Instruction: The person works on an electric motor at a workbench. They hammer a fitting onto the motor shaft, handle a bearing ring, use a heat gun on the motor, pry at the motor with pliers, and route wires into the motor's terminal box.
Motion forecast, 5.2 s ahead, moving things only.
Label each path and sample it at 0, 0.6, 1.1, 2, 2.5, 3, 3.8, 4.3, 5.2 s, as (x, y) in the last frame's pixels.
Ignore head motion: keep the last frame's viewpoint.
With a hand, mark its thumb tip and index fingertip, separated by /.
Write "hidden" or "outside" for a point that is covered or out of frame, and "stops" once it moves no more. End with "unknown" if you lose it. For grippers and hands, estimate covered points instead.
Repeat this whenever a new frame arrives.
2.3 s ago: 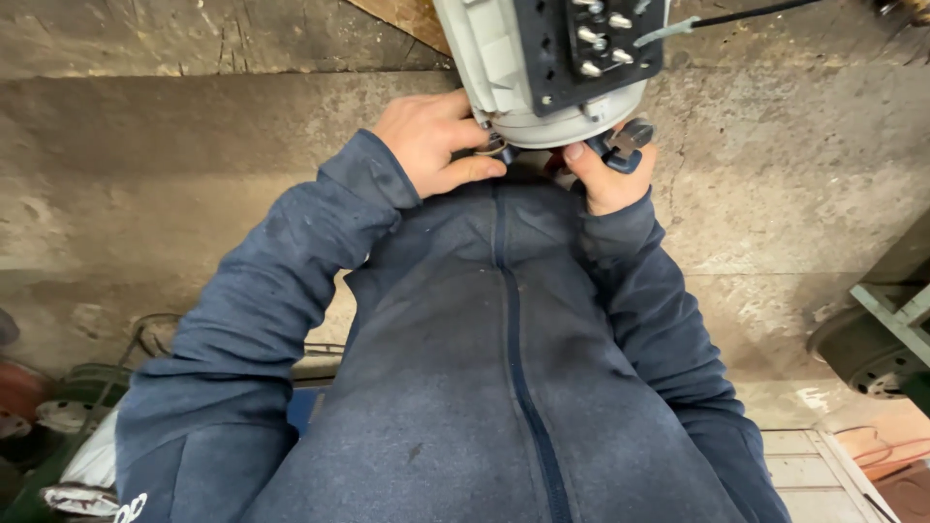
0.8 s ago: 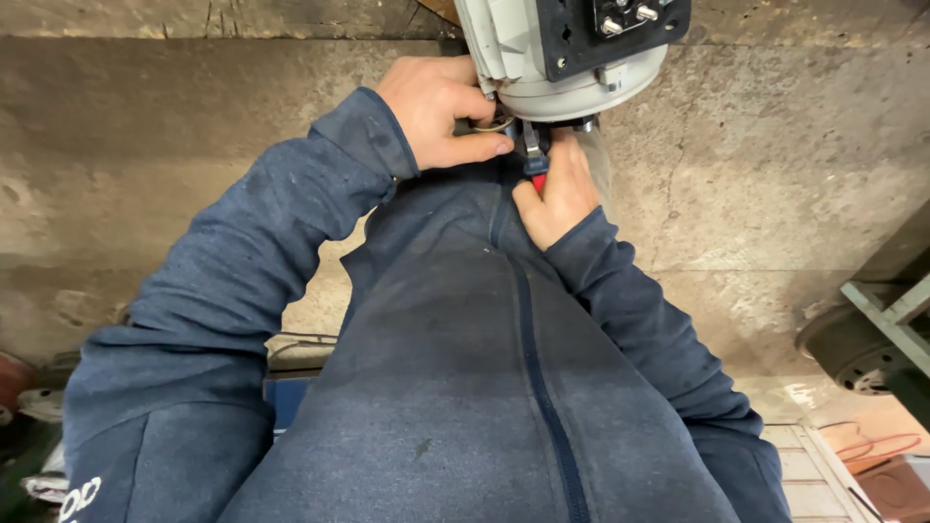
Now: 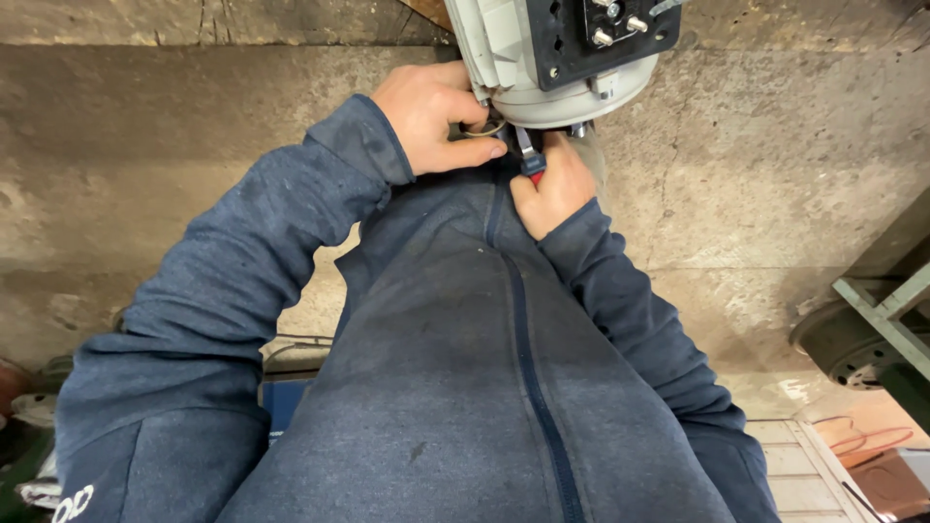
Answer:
roll of tape: (484, 123) (486, 123) (478, 121) (410, 128) (275, 41) outside outside stops
red and blue cutting pliers: (530, 157) (533, 161) (528, 157) (586, 127) (581, 112) (659, 24) outside stops
left hand: (491, 154)/(463, 136) (492, 152)/(467, 135) (491, 148)/(471, 136) (401, 143)/(410, 99) (280, 22)/(265, 9) outside (469, 112)/(485, 102) (474, 109)/(483, 102) (473, 104)/(483, 95)
right hand: (524, 175)/(534, 131) (526, 174)/(542, 119) (526, 175)/(541, 122) (543, 109)/(570, 82) (543, 100)/(565, 89) (630, 32)/(660, 16) (477, 98)/(501, 87) (467, 108)/(483, 94) (490, 98)/(493, 109)

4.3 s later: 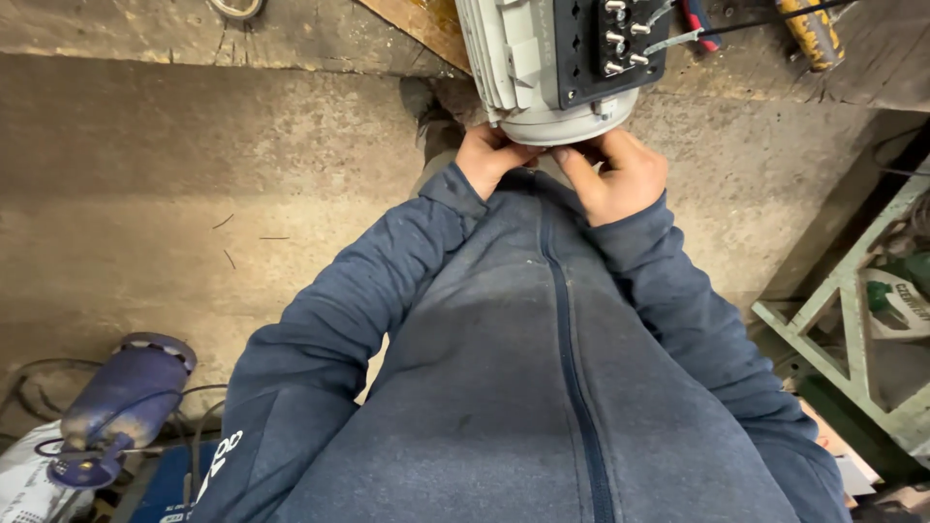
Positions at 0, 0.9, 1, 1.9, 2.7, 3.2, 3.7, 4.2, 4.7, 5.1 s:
left hand: (534, 146)/(539, 139) (541, 143)/(546, 134) (542, 143)/(546, 134) (554, 136)/(556, 135) (531, 134)/(538, 126) (572, 150)/(581, 138) (566, 153)/(589, 139) (556, 150)/(577, 134) (554, 145)/(561, 135) (547, 147)/(557, 135)
right hand: (563, 150)/(576, 138) (574, 140)/(567, 149) (576, 140)/(568, 150) (583, 137)/(580, 137) (569, 139)/(558, 134) (621, 139)/(593, 154) (615, 145)/(592, 161) (611, 142)/(597, 148) (576, 149)/(573, 137) (584, 136)/(565, 137)

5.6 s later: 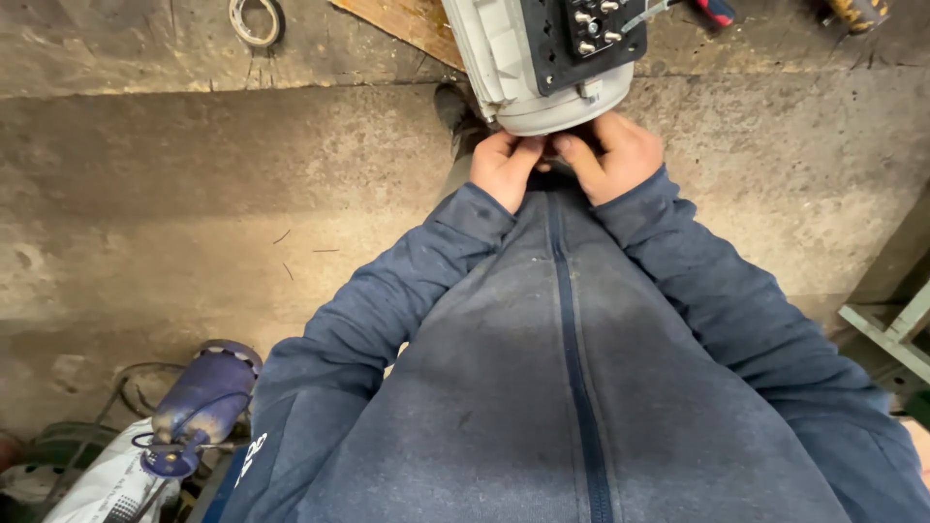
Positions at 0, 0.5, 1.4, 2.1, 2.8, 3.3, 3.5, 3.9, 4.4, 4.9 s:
black motor lead wires: outside outside outside outside outside (549, 127) (518, 56) (584, 77) (683, 109) (723, 124)
left hand: (539, 134)/(550, 130) (562, 131)/(572, 128) (577, 129)/(582, 108) (521, 160)/(534, 136) (451, 176)/(446, 139) (560, 118)/(541, 54) (591, 89)/(584, 75) (644, 237)/(698, 152) (593, 110)/(597, 93) (643, 144)/(637, 112)
right hand: (560, 138)/(575, 123) (579, 139)/(558, 134) (598, 131)/(571, 143) (552, 135)/(561, 120) (639, 99)/(642, 83) (606, 111)/(597, 96) (566, 120)/(566, 76) (580, 111)/(575, 84) (752, 83)/(714, 75) (748, 95)/(697, 87)

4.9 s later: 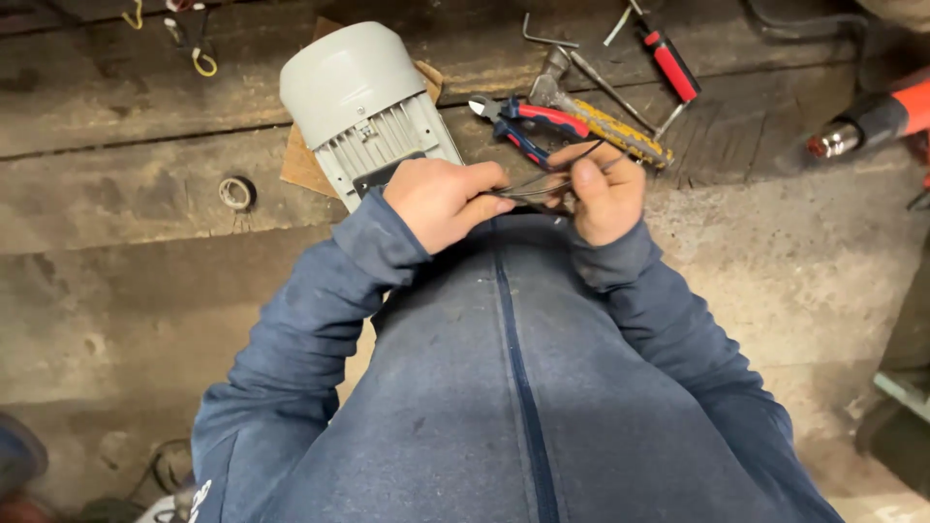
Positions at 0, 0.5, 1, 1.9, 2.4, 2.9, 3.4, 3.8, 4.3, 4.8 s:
black motor lead wires: (535, 185) (425, 143) (494, 148) (518, 180) (527, 175) (542, 171) (544, 178) (535, 177) (535, 181) (536, 192)
left hand: (505, 206)/(499, 184) (428, 166)/(452, 159) (484, 181)/(508, 146) (496, 207)/(508, 183) (500, 157)/(513, 154) (486, 113)/(504, 97) (489, 118)/(506, 101) (482, 191)/(502, 173) (490, 188)/(492, 175) (486, 193)/(478, 166)
right hand: (585, 163)/(557, 162) (491, 199)/(489, 169) (463, 216)/(468, 209) (512, 215)/(522, 205) (513, 214)/(523, 206) (527, 220)/(529, 199) (517, 215)/(523, 201) (515, 230)/(519, 223) (512, 249)/(509, 239) (535, 233)/(514, 219)

